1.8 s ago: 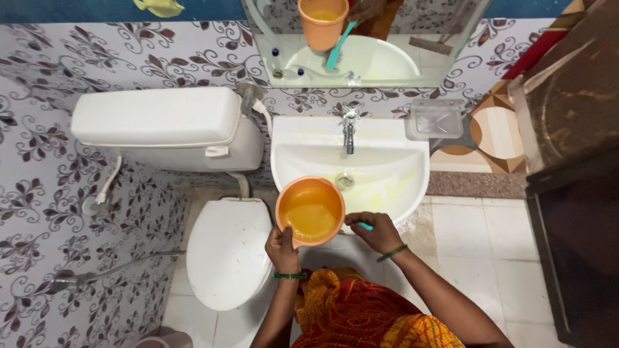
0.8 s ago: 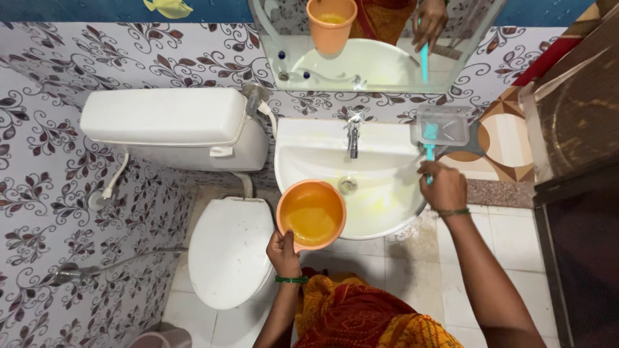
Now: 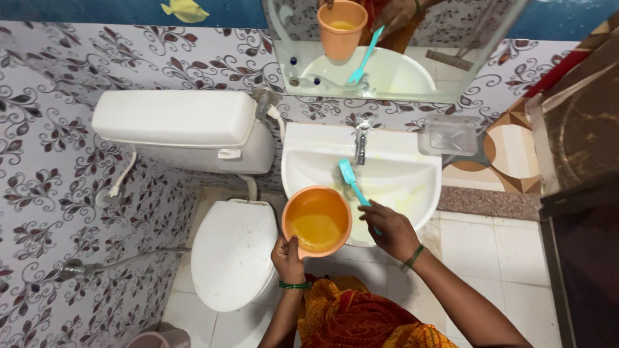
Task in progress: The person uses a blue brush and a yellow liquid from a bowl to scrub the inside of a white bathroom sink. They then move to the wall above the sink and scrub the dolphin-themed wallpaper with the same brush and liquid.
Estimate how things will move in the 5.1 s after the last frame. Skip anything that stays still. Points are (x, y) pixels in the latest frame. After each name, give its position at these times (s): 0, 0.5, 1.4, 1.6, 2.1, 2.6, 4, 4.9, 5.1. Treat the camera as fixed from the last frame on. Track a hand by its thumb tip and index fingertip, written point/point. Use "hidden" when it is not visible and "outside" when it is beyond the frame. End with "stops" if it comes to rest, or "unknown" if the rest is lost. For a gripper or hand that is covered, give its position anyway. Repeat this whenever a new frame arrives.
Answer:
turquoise long-handled scrub brush: (361, 196) (301, 147) (341, 181) (374, 182) (377, 196) (423, 186) (378, 228) (364, 227) (362, 226)
right hand: (371, 226)/(365, 222) (313, 166)/(306, 164) (365, 203)/(367, 202) (401, 209)/(398, 208) (385, 215)/(377, 208) (438, 215)/(429, 214) (379, 237)/(378, 235) (356, 225)/(360, 226) (355, 224)/(356, 222)

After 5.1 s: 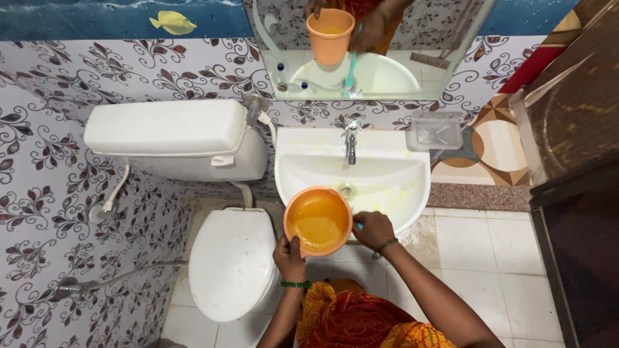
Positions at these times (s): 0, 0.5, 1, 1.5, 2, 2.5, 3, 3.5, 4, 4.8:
orange plastic mug: (318, 221) (321, 222) (319, 221) (320, 223) (324, 221) (312, 210) (309, 209) (311, 211) (308, 210) (305, 211)
turquoise long-handled scrub brush: (357, 224) (364, 223) (361, 223) (362, 226) (362, 228) (352, 233) (348, 231) (353, 232) (369, 225) (377, 201)
left hand: (294, 235)/(297, 248) (297, 234)/(302, 242) (294, 235)/(295, 250) (295, 236)/(300, 246) (298, 232)/(297, 248) (288, 223)/(286, 241) (286, 224)/(286, 240) (287, 226)/(288, 241) (286, 225)/(285, 241) (282, 227)/(283, 243)
right hand: (350, 222)/(351, 221) (363, 229)/(364, 229) (359, 233)/(360, 231) (357, 228)/(359, 227) (359, 239)/(358, 235) (348, 241)/(348, 238) (362, 241)/(354, 236) (360, 240)/(351, 237) (371, 242)/(361, 238) (384, 223)/(374, 218)

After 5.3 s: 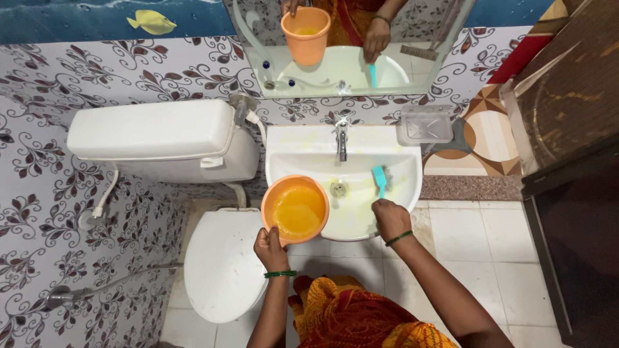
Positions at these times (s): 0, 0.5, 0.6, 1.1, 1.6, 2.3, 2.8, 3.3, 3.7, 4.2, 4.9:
turquoise long-handled scrub brush: (382, 191) (359, 207) (357, 199) (350, 199) (337, 203) (340, 211) (343, 206) (349, 204) (360, 195) (360, 201) (362, 194)
right hand: (382, 215)/(377, 215) (366, 216)/(358, 212) (367, 208)/(358, 203) (358, 211)/(350, 207) (344, 209)/(338, 206) (344, 209)/(341, 206) (350, 212)/(344, 209) (360, 212)/(351, 209) (370, 205)/(359, 201) stops

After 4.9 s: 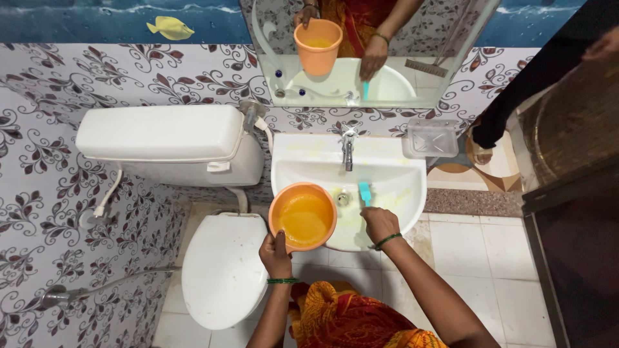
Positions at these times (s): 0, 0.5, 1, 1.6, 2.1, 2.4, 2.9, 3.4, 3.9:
orange plastic mug: (303, 217) (303, 216) (304, 217) (305, 217) (307, 216) (306, 217) (303, 217) (305, 215) (332, 224)
turquoise long-handled scrub brush: (368, 203) (367, 200) (338, 201) (346, 209) (346, 207) (343, 226) (362, 224) (368, 214) (407, 236)
left hand: (279, 230)/(281, 248) (280, 230)/(284, 245) (280, 230)/(282, 247) (281, 230)/(282, 245) (282, 230)/(284, 245) (283, 230)/(284, 246) (279, 230)/(282, 244) (282, 229)/(282, 244) (304, 232)/(296, 247)
right hand: (374, 218)/(363, 212) (374, 214)/(363, 208) (347, 210)/(338, 203) (355, 222)/(345, 215) (355, 223)/(343, 217) (356, 242)/(341, 237) (372, 238)/(361, 234) (373, 228)/(363, 223) (431, 264)/(426, 247)

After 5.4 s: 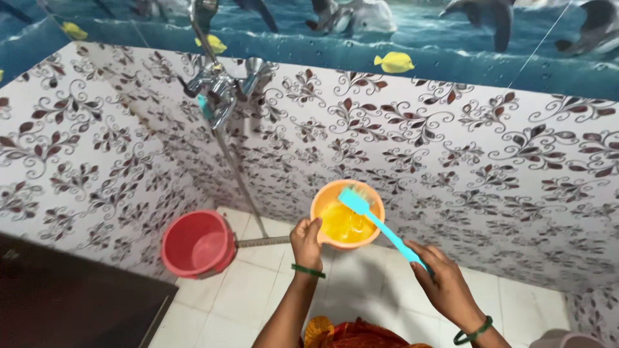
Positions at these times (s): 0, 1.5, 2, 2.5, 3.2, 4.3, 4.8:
orange plastic mug: (347, 215) (367, 122) (362, 122) (366, 127) (362, 125) (335, 107) (338, 108)
turquoise long-handled scrub brush: (383, 228) (427, 72) (436, 99) (433, 99) (449, 18) outside (404, 17)
left hand: (318, 220)/(316, 232) (337, 118)/(333, 131) (332, 120)/(328, 132) (335, 127)/(333, 139) (330, 124)/(326, 137) (303, 110)/(303, 123) (308, 110)/(307, 123)
right hand: (414, 267)/(409, 242) (434, 109)/(440, 114) (434, 131)/(444, 117) (428, 131)/(436, 118) (444, 73)/(454, 56) (405, 55)/(414, 33) (399, 74)/(410, 54)

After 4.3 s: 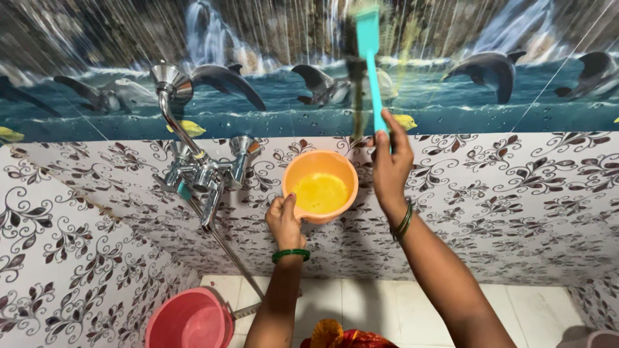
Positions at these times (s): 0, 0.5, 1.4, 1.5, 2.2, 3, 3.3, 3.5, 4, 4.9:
orange plastic mug: (320, 187) (324, 186) (339, 186) (339, 185) (341, 187) (337, 189) (330, 191) (327, 194) (312, 196) (307, 199)
turquoise long-handled scrub brush: (373, 79) (371, 103) (404, 151) (413, 136) (457, 63) (407, 144) (413, 57) (394, 125) (358, 126) (349, 66)
left hand: (289, 195)/(292, 208) (294, 194)/(296, 207) (307, 190)/(309, 202) (308, 189)/(309, 203) (310, 193)/(311, 205) (305, 195)/(306, 210) (299, 198)/(300, 212) (296, 202)/(297, 215) (281, 205)/(283, 218) (277, 207)/(277, 219)
right hand: (381, 137)/(384, 117) (379, 153)/(384, 133) (406, 182)/(412, 165) (413, 176)/(420, 159) (451, 126)/(459, 106) (407, 183)/(413, 166) (414, 128)/(421, 107) (397, 166)/(402, 150) (366, 169)/(369, 151) (359, 126)/(363, 106)

